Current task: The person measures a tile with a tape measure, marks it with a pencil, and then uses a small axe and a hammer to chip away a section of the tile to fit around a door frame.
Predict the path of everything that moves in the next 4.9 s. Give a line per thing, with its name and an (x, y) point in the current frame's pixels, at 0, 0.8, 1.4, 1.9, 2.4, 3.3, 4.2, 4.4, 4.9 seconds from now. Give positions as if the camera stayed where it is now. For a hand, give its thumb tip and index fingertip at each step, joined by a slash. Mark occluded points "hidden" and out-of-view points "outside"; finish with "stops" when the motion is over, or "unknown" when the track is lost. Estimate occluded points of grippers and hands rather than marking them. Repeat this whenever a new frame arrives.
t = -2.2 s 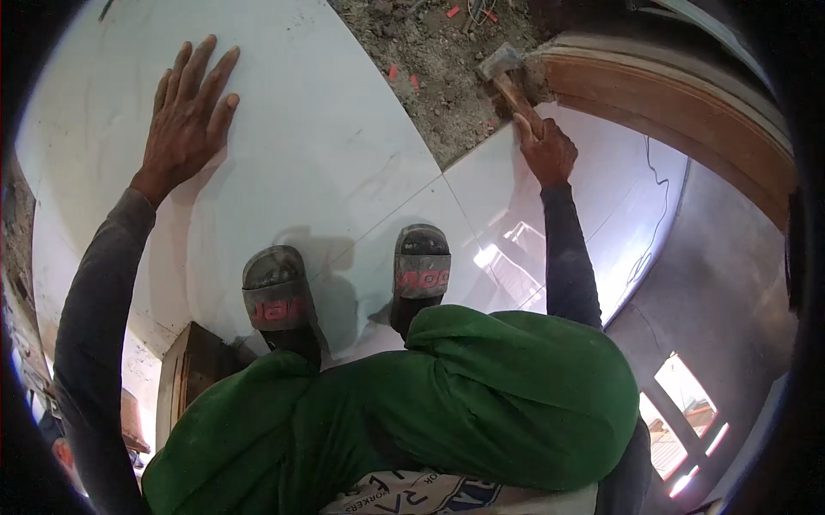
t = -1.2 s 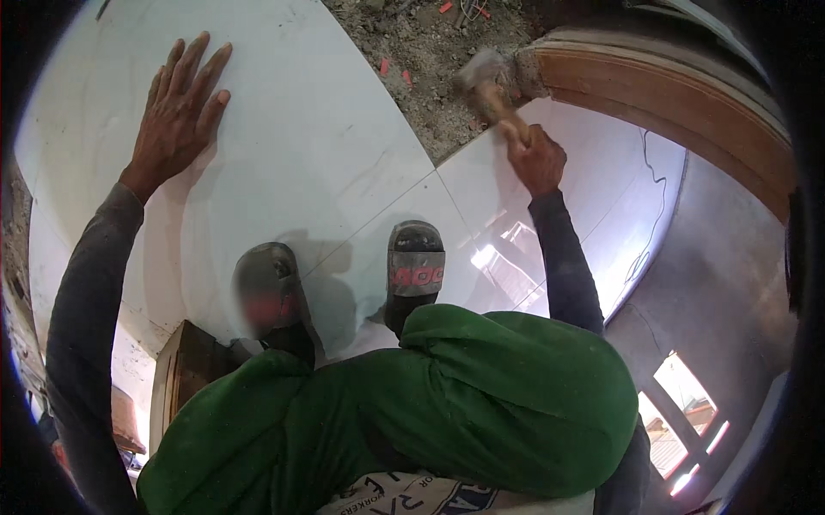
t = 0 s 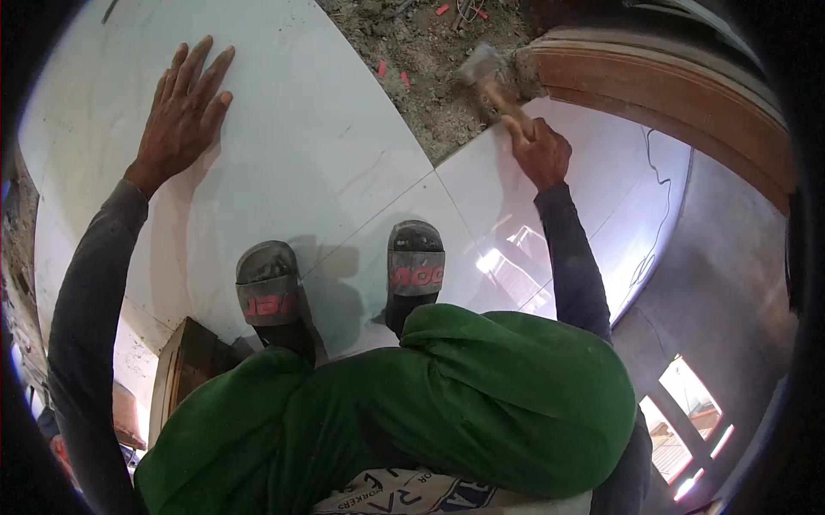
small axe with wooden handle: (499, 97) (513, 97) (510, 101) (485, 110) (499, 192) (533, 212) stops
pink and green tape measure: hidden hidden hidden outside outside outside outside (417, 46) (393, 127)
right hand: (505, 127)/(531, 136) (510, 133)/(532, 136) (508, 131)/(529, 138) (483, 142)/(497, 158) (487, 214)/(491, 229) (445, 125)/(457, 115) (340, 21)/outside (395, 63)/(389, 39) (397, 119)/(378, 121)

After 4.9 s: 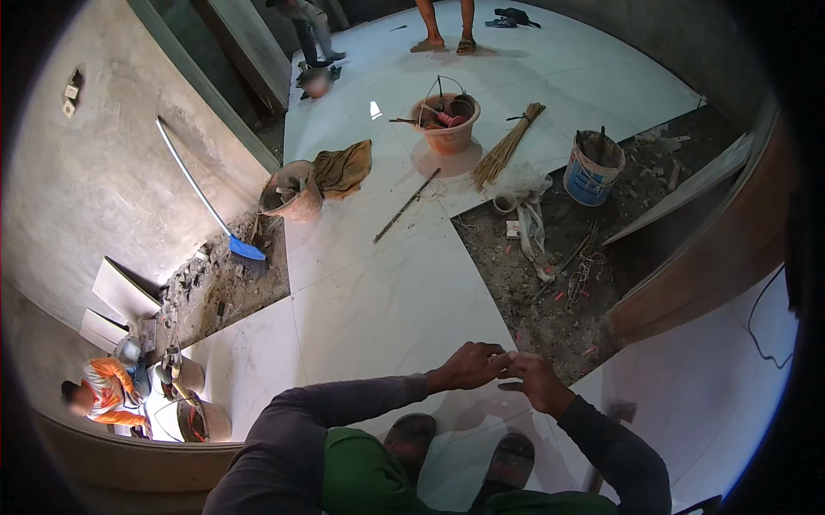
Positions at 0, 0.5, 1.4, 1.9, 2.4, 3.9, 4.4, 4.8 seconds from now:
pink and green tape measure: (507, 363) (497, 400) (497, 400) (505, 396) (490, 391) (520, 390) (522, 392) (521, 398)
left hand: (507, 353)/(498, 359) (451, 415)/(452, 413) (424, 439)/(421, 431) (425, 425)/(415, 422) (393, 408)/(387, 412) (414, 415)/(405, 417) (412, 422)/(404, 423) (413, 431)/(403, 430)
right hand: (511, 361)/(503, 361) (585, 363)/(585, 362) (546, 379)/(540, 388) (550, 378)/(545, 385) (558, 370)/(554, 376) (572, 362)/(568, 373) (574, 368)/(570, 376) (576, 369)/(571, 382)

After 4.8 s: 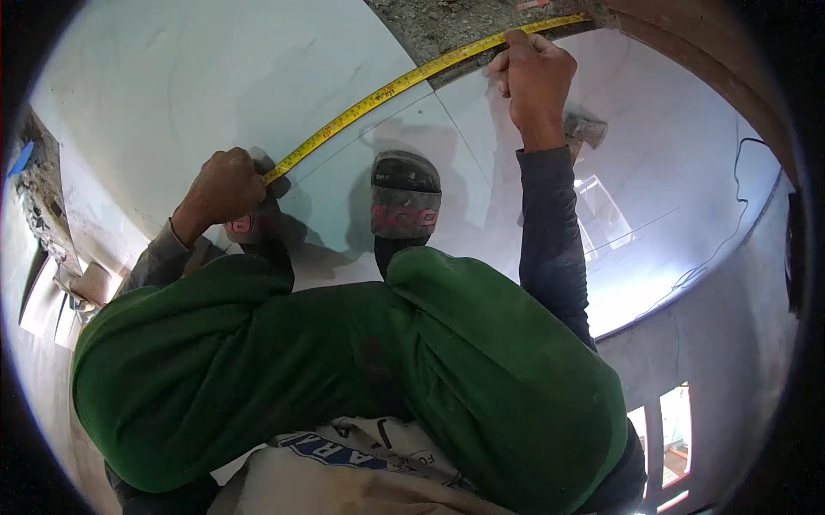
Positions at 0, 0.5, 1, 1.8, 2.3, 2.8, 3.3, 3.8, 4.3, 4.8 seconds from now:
small axe with wooden handle: (576, 144) (576, 144) (576, 144) (576, 144) (576, 144) (576, 144) (576, 144) (572, 158) (533, 52) hidden
pink and green tape measure: (400, 85) (407, 75) (401, 56) (392, 44) (376, 52) (392, 47) (328, 54) (166, 85) (163, 99) (163, 99)
left hand: (252, 182)/(242, 186) (252, 178)/(242, 177) (231, 169)/(223, 177) (223, 161)/(220, 168) (227, 159)/(229, 160) (228, 161)/(230, 163) (237, 112)/(240, 126) (180, 71)/(168, 70) (158, 51)/(150, 36) unknown
right hand: (511, 36)/(501, 56) (512, 30)/(504, 48) (486, 17)/(481, 42) (483, 5)/(476, 29) (490, 4)/(479, 24) (486, 5)/(479, 26) (357, 47)/(365, 73) (576, 158)/(599, 168) (518, 69)/(530, 70) unknown

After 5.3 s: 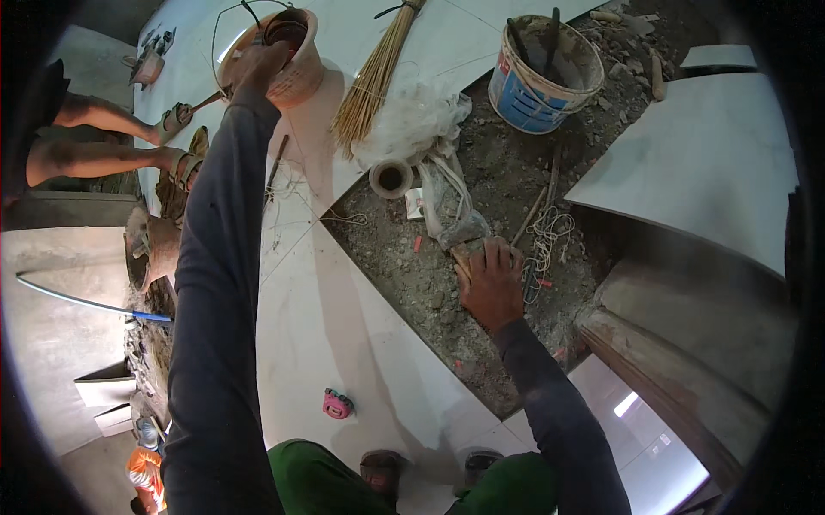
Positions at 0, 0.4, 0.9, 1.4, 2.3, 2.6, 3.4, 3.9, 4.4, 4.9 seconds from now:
small axe with wooden handle: (463, 261) (455, 258) (461, 262) (475, 297) stops
chisel with red-orange handle: (262, 58) (264, 54) (334, 233) (362, 426) (395, 418) (389, 424) (383, 433) (298, 352) (349, 319) (358, 333)
left hand: (283, 49)/(275, 54) (254, 31)/(268, 32) (319, 274)/(348, 233) (373, 434)/(372, 419) (405, 428)/(398, 412) (403, 435)/(394, 419) (397, 441)/(390, 424) (310, 363)/(304, 348) (353, 335)/(354, 323) (360, 344)/(363, 336)
right hand: (464, 271)/(479, 255) (456, 272)/(471, 257) (463, 267)/(477, 251) (488, 316)/(497, 293) (466, 428)/(464, 423) (439, 467)/(436, 458) outside (458, 409)/(468, 388) (455, 411)/(466, 389) (476, 359)/(490, 338)

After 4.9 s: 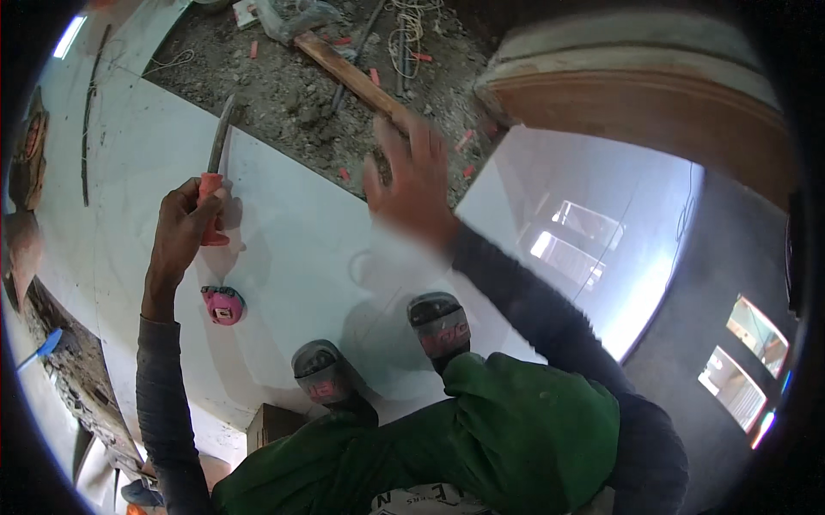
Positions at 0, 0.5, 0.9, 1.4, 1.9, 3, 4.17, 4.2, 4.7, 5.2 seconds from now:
small axe with wooden handle: (348, 73) (347, 98) (473, 259) (510, 279) (491, 296) (398, 316) (405, 313) (407, 335) (436, 259) (448, 239)
chisel with red-orange handle: (213, 178) (187, 199) (305, 179) (428, 174) (441, 156) (449, 157) (453, 155) stops
left hand: (220, 193)/(224, 189) (194, 211)/(199, 206) (324, 196)/(308, 182) (440, 177)/(417, 186) (452, 161)/(439, 165) (461, 164)/(448, 172) (463, 162)/(451, 168) (463, 163)/(450, 170) (467, 163)/(455, 170) (473, 166)/(461, 170)
right hand: (374, 163)/(383, 128) (361, 156)/(379, 157) (476, 279)/(487, 273) (524, 289)/(534, 276) (508, 312)/(518, 298) (426, 324)/(428, 310) (442, 292)/(437, 281) (435, 308)/(430, 296) (443, 295)/(446, 288) (458, 285)/(462, 276)

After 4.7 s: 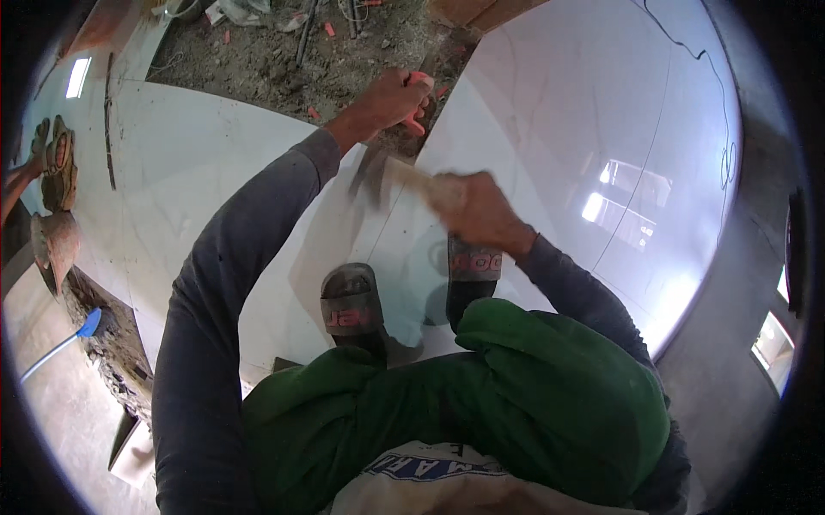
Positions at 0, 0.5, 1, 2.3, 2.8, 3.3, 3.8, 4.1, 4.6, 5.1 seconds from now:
small axe with wooden handle: (407, 178) (419, 157) (411, 255) (410, 210) (399, 165) (385, 252) (376, 208) (378, 211) (409, 154) (382, 264)
chisel with red-orange handle: (421, 81) (418, 81) (415, 78) (401, 82) stops
left hand: (427, 83)/(423, 95) (435, 85)/(431, 95) (431, 77)/(425, 92) (411, 86)/(406, 93) (414, 83)/(408, 91) (410, 81)/(407, 88) (413, 86)/(411, 89) (418, 87)/(415, 93) (423, 84)/(418, 91) (415, 80)/(412, 87)
right hand: (426, 218)/(433, 213) (444, 208)/(451, 200) (443, 247)/(437, 233) (436, 227)/(445, 214) (426, 195)/(426, 183) (414, 229)/(413, 222) (414, 224)/(417, 220) (416, 227)/(420, 219) (430, 208)/(433, 206) (415, 241)/(412, 234)

